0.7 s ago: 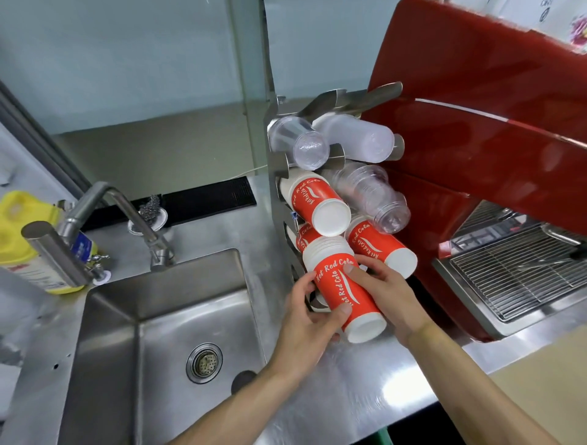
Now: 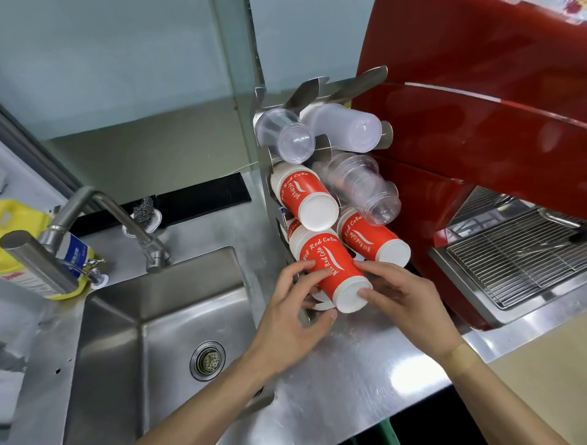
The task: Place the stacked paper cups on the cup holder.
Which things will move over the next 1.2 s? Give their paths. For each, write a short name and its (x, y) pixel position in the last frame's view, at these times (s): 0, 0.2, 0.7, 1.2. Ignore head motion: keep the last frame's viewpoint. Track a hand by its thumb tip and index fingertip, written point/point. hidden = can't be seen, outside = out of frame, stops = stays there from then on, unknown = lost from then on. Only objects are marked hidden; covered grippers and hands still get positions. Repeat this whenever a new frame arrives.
stack of red paper cups: (331, 267) (326, 263) (320, 257) (317, 255)
left hand: (335, 310)/(330, 271) (326, 298)/(324, 268) (317, 280)/(317, 254) (319, 282)/(315, 254)
right hand: (358, 296)/(354, 264) (348, 290)/(344, 261) (339, 274)/(335, 250) (338, 275)/(335, 250)

